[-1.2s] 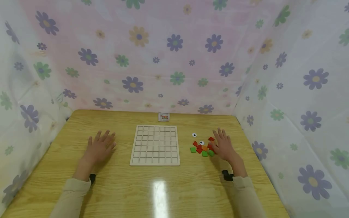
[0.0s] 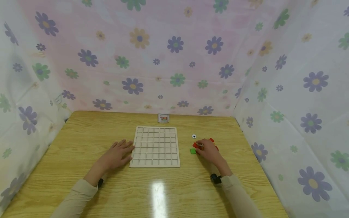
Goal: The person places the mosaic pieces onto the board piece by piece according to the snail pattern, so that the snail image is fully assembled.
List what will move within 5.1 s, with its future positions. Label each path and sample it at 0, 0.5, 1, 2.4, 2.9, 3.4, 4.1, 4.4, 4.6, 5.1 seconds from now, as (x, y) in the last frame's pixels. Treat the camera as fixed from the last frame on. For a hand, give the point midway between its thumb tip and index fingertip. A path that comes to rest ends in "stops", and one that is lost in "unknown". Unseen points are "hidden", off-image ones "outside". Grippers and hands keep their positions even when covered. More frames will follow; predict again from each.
red quarter-circle mosaic piece: (195, 145) (195, 145) (195, 144) (196, 142) (195, 140) (190, 141) (184, 141) (181, 141) (178, 140) (172, 140)
right hand: (199, 147) (196, 146) (197, 146) (197, 144) (196, 142) (191, 141) (185, 143) (182, 143) (178, 143) (173, 142)

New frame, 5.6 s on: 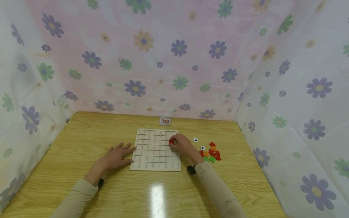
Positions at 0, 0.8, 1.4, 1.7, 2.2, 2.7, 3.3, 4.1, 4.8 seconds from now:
right hand: (172, 144) (169, 143) (170, 144) (170, 144) (170, 144) (171, 144) (173, 140) (205, 150) (222, 157)

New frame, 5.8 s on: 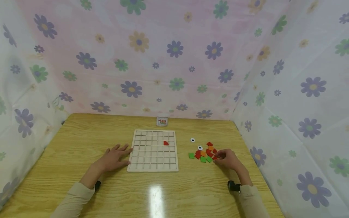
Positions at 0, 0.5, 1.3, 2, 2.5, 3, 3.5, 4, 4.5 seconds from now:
red quarter-circle mosaic piece: (215, 157) (216, 158) (215, 159) (216, 160) (216, 159) (212, 158) (205, 157) (198, 158) (191, 156)
right hand: (218, 160) (218, 160) (218, 161) (218, 163) (217, 163) (214, 161) (207, 159) (200, 160) (194, 156)

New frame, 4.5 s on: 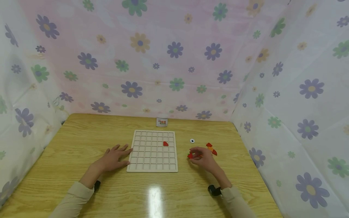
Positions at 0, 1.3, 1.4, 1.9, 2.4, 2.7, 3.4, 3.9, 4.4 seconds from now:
red quarter-circle mosaic piece: (190, 156) (169, 151) (168, 150) (167, 151) stops
right hand: (193, 156) (169, 152) (169, 152) (169, 152) (168, 151) (168, 150) (168, 149) (170, 147) (170, 147)

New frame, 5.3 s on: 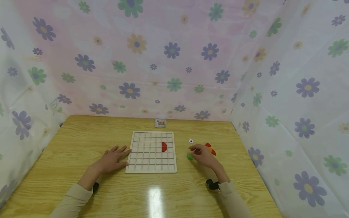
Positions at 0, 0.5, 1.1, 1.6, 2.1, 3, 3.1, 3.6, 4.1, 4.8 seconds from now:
red quarter-circle mosaic piece: (214, 153) (214, 153) (214, 152) (214, 152) (215, 154) (214, 155) (214, 155) (213, 156) (212, 158) (212, 160)
right hand: (193, 152) (215, 154) (217, 154) (216, 155) (216, 157) (215, 158) (215, 158) (214, 158) (214, 158) (213, 151)

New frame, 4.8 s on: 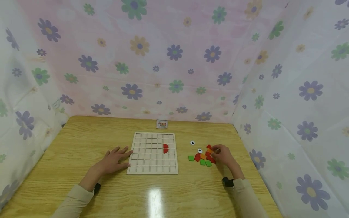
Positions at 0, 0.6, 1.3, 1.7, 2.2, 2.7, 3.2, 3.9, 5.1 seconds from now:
orange square mosaic piece: (210, 151) (210, 151) (206, 149) (187, 155) (171, 152) (162, 146) stops
right hand: (215, 153) (215, 153) (209, 151) (190, 157) (175, 154) (165, 148) (164, 147) (163, 147) (205, 156)

